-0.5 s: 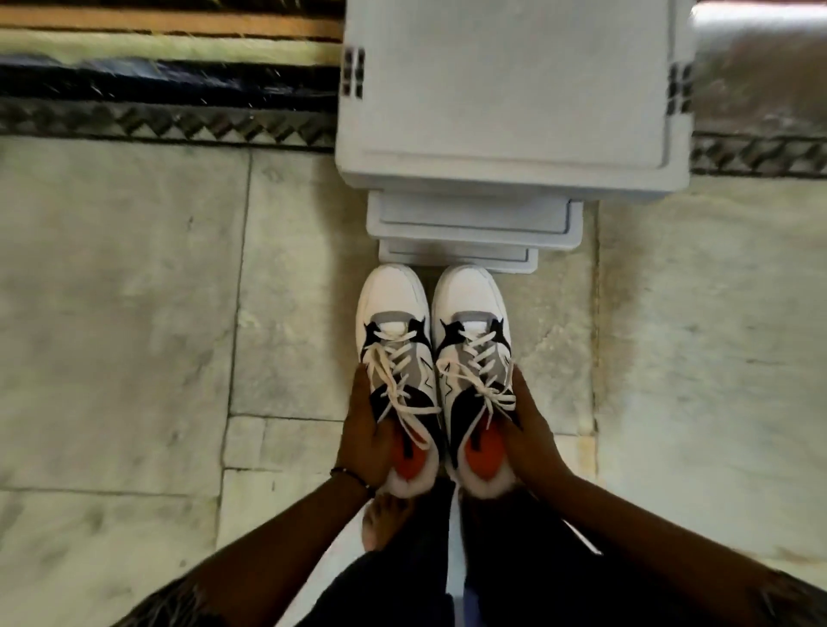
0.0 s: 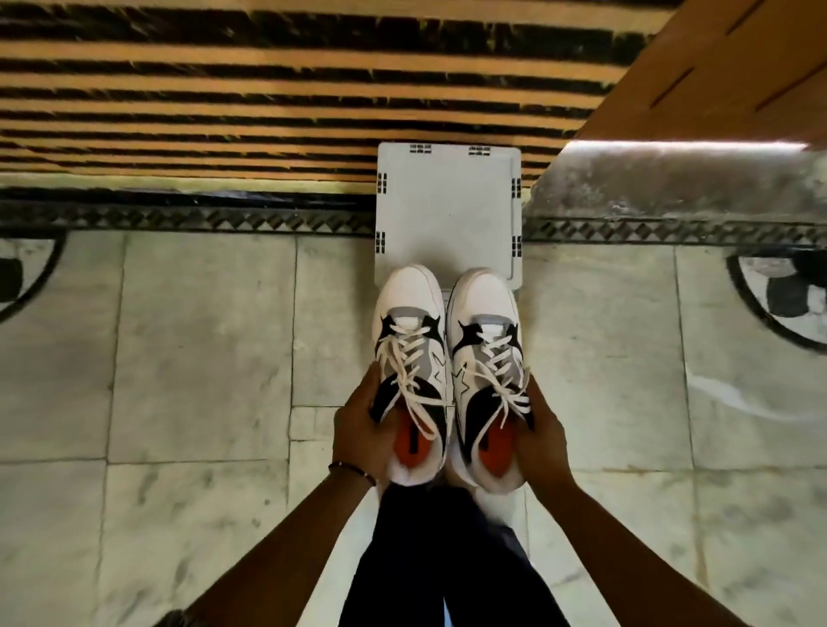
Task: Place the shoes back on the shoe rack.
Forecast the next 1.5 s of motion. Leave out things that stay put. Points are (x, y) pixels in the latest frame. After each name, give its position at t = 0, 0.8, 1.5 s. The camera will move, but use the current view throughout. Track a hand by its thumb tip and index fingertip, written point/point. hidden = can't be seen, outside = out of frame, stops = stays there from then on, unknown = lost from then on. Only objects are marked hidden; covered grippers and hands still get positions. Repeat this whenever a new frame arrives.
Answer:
white and black sneaker: (411, 372) (411, 286) (412, 268)
white and black sneaker: (486, 375) (469, 294) (466, 273)
left hand: (398, 413)/(382, 372) (410, 301)/(396, 280) (416, 295)/(392, 269)
right hand: (510, 421)/(518, 380) (486, 317)/(497, 291) (473, 301)/(476, 282)

